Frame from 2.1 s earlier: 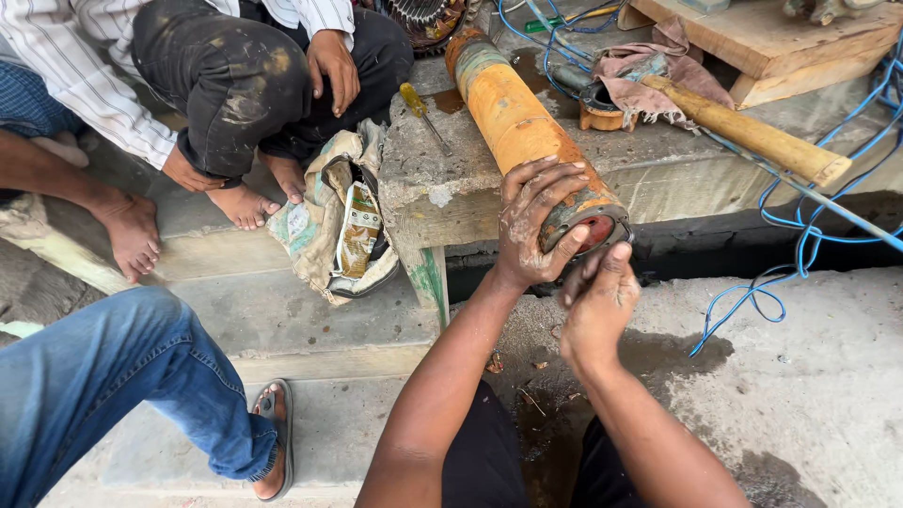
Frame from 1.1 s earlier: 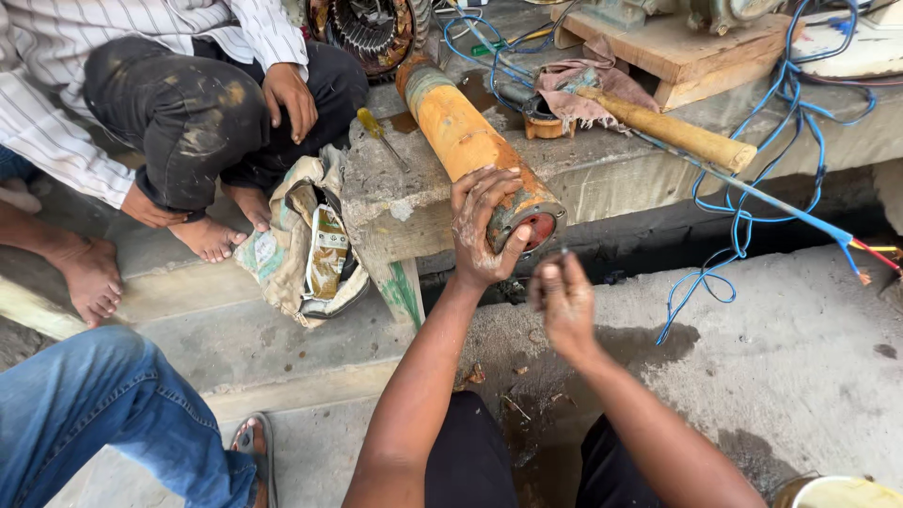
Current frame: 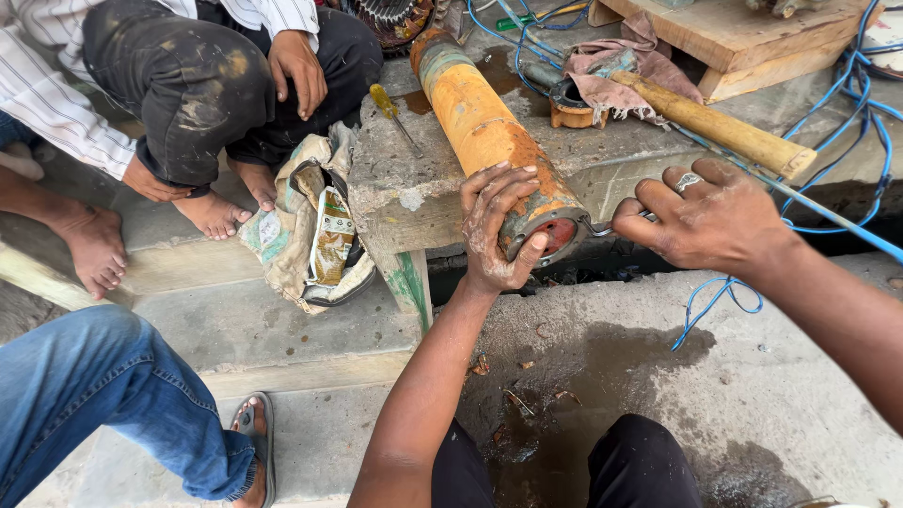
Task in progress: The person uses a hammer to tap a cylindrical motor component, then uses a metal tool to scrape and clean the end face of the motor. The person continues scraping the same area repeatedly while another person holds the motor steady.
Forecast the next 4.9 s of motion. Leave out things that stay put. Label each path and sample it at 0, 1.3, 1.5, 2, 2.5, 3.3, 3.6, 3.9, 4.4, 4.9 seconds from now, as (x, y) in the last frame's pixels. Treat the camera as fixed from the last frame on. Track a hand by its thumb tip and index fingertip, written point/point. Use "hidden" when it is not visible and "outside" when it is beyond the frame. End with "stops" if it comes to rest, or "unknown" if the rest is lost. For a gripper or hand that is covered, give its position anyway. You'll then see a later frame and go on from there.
metal hex key: (610, 229) (597, 223) (599, 230) (591, 234) (590, 241) (584, 252) (577, 248) (549, 259) hidden hidden
left hand: (547, 234)/(534, 189) (541, 235)/(529, 192) (540, 234)/(528, 191) (537, 236)/(526, 191) (550, 225)/(545, 182) (553, 224)/(548, 182) (552, 225)/(547, 181) (555, 228)/(547, 180) (557, 223)/(550, 179) (536, 232)/(528, 189)
right hand: (651, 224)/(630, 211) (651, 210)/(623, 195) (650, 225)/(622, 215) (632, 230)/(624, 223) (576, 253)/(564, 264) (555, 288)/(565, 277) (553, 278)/(549, 266) (538, 264)/(546, 243) (564, 220)/(572, 212) (635, 136)/(643, 141)

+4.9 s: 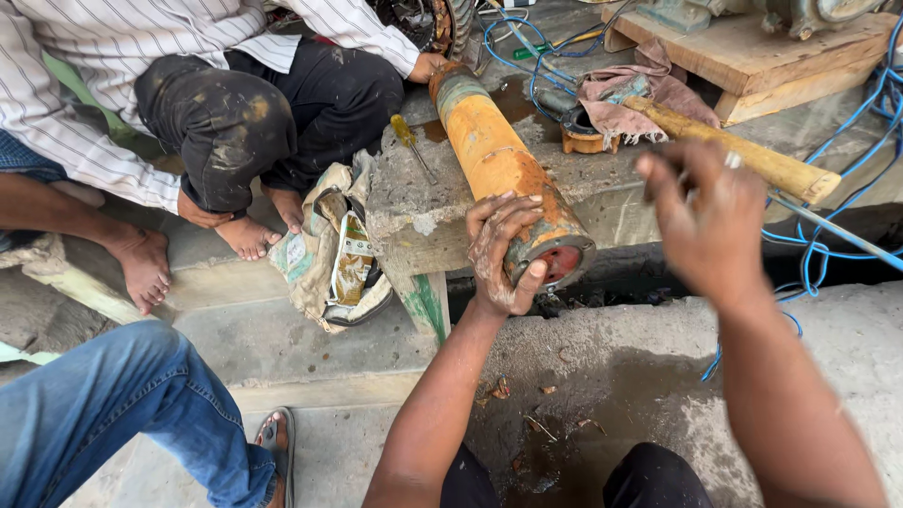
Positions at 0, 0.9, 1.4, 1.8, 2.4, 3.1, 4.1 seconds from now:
metal hex key: hidden hidden hidden hidden (535, 275) (545, 315) (539, 287)
left hand: (544, 260)/(537, 216) (537, 269)/(530, 231) (539, 269)/(535, 230) (542, 265)/(539, 222) (545, 263)/(536, 210) (549, 247)/(541, 207) (523, 240)/(542, 207)
right hand: (645, 163)/(654, 167) (532, 80)/(535, 73) (526, 91)/(532, 74) (524, 53)/(519, 54) (539, 286)/(540, 266) (551, 288)/(539, 259) (507, 263)/(546, 265)

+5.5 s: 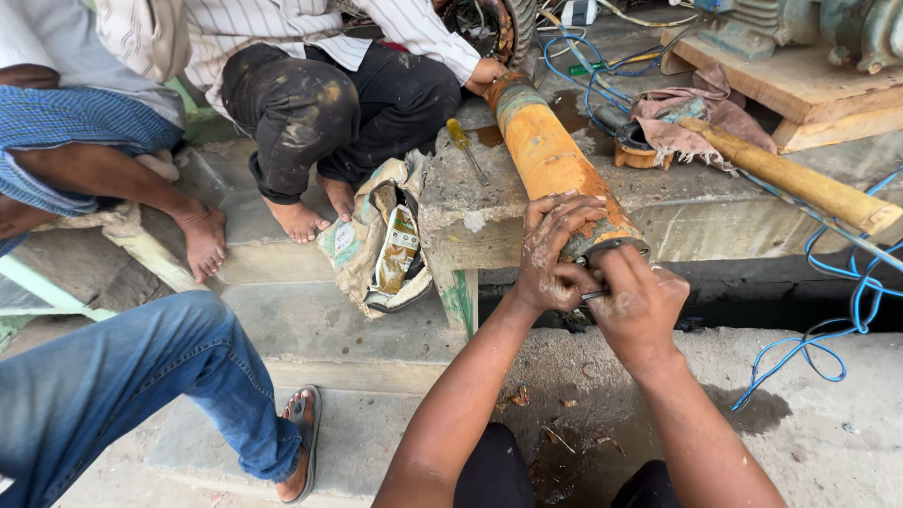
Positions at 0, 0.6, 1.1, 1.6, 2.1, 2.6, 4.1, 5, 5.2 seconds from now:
metal hex key: (593, 295) (624, 340) (601, 289) (607, 273) (631, 261) (621, 287) (626, 271) (578, 278) (558, 301)
left hand: (599, 255)/(599, 214) (600, 264)/(598, 215) (606, 260)/(599, 215) (603, 261)/(599, 214) (605, 263)/(599, 213) (603, 288)/(599, 215) (596, 250)/(592, 228) (570, 286)/(563, 255) (527, 289)/(522, 265)
right hand: (564, 269)/(595, 266) (629, 352)/(613, 332) (618, 287)/(622, 277) (614, 260)/(616, 255) (631, 254)/(655, 233) (623, 282)/(644, 285) (618, 274)/(635, 265) (578, 308)/(601, 290) (550, 304)/(574, 291)

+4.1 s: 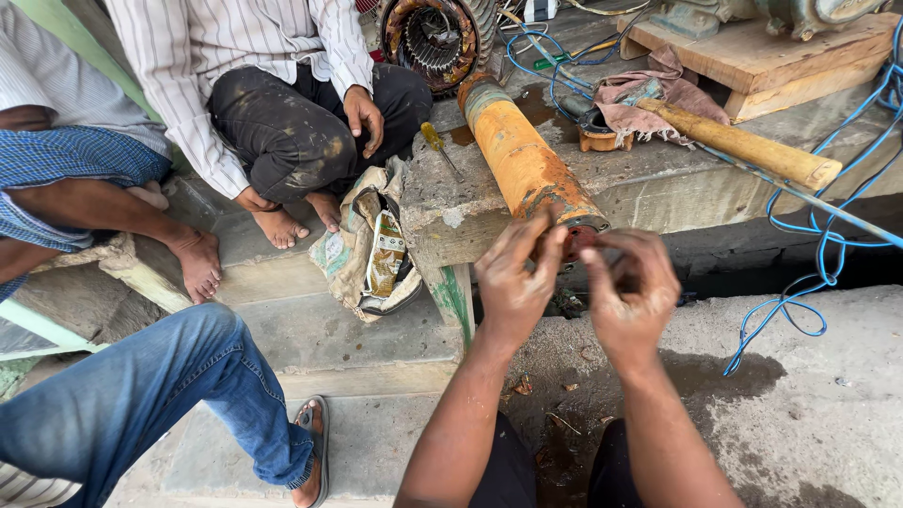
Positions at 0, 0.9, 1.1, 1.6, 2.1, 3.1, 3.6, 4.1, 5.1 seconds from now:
metal hex key: (590, 247) (551, 259) (534, 282) (538, 255) (598, 249) (536, 260) (507, 265) (525, 271) (557, 283)
left hand: (558, 230)/(552, 209) (541, 267)/(531, 238) (504, 274)/(497, 252) (512, 258)/(504, 241) (587, 254)/(607, 232) (533, 302)/(548, 300) (528, 242)/(523, 231) (577, 240)/(577, 215) (560, 273)/(559, 258)
right hand: (584, 250)/(597, 240) (553, 287)/(572, 268) (527, 286)/(548, 272) (569, 262)/(578, 245) (604, 253)/(610, 226) (536, 293)/(551, 247) (541, 262)/(546, 248) (579, 239)/(585, 191) (568, 318)/(547, 307)

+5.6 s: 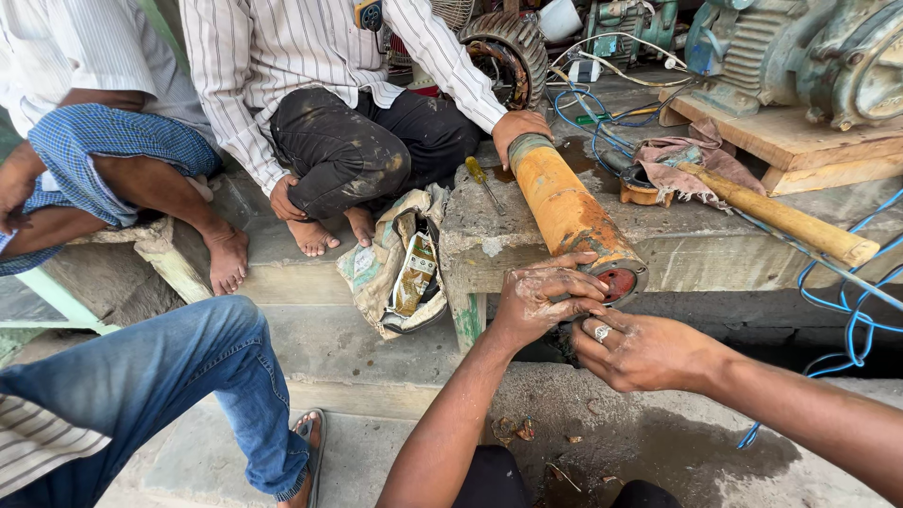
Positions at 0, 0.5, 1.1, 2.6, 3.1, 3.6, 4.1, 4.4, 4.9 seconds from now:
metal hex key: (578, 317) (562, 280) (614, 313) (569, 325) (624, 256) (577, 328) (589, 316) (600, 306) (586, 305)
left hand: (594, 305)/(597, 296) (558, 256)/(584, 243) (585, 269)/(613, 246) (570, 262)/(610, 248) (576, 274)/(603, 248) (579, 269)/(604, 249) (605, 273)/(605, 244) (577, 275)/(599, 248) (574, 273)/(605, 249)
right hand: (604, 356)/(589, 339) (557, 315)/(544, 295) (650, 302)/(646, 288) (563, 365)/(549, 340) (613, 245)/(622, 246) (567, 367)/(560, 338) (564, 277)/(558, 256) (607, 277)/(599, 257) (587, 315)/(595, 295)

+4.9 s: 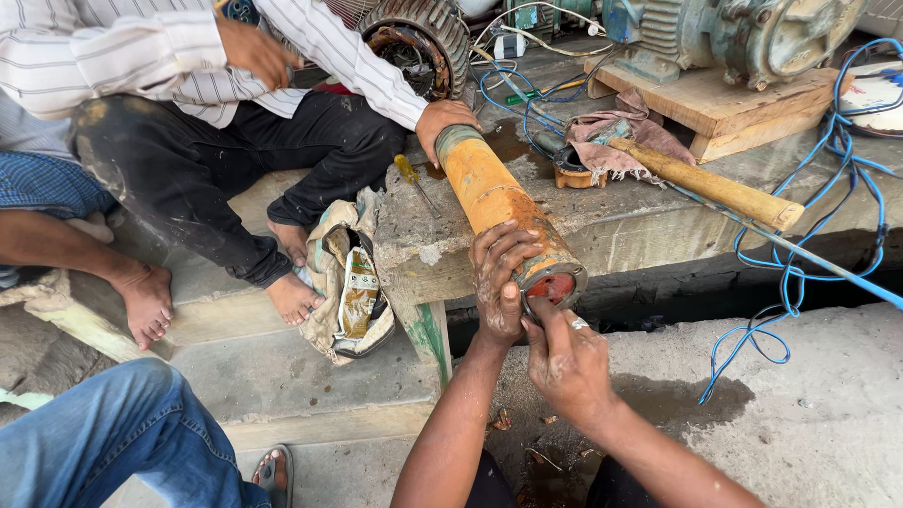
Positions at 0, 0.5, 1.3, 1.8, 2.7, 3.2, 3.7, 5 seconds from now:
metal hex key: (531, 310) (528, 318) (540, 309) (537, 290) (538, 304) (531, 312) (539, 311) (537, 318)
left hand: (510, 284)/(541, 248) (507, 280)/(538, 247) (508, 280)/(537, 244) (522, 277)/(536, 246) (510, 277)/(542, 244) (507, 270)/(542, 242) (512, 276)/(539, 242) (498, 267)/(541, 241)
right hand: (533, 320)/(537, 300) (524, 322)/(528, 314) (563, 315)/(548, 304) (575, 313)/(543, 294) (532, 298)/(557, 297) (531, 313)/(521, 327) (552, 315)/(553, 305) (537, 321)/(528, 339)

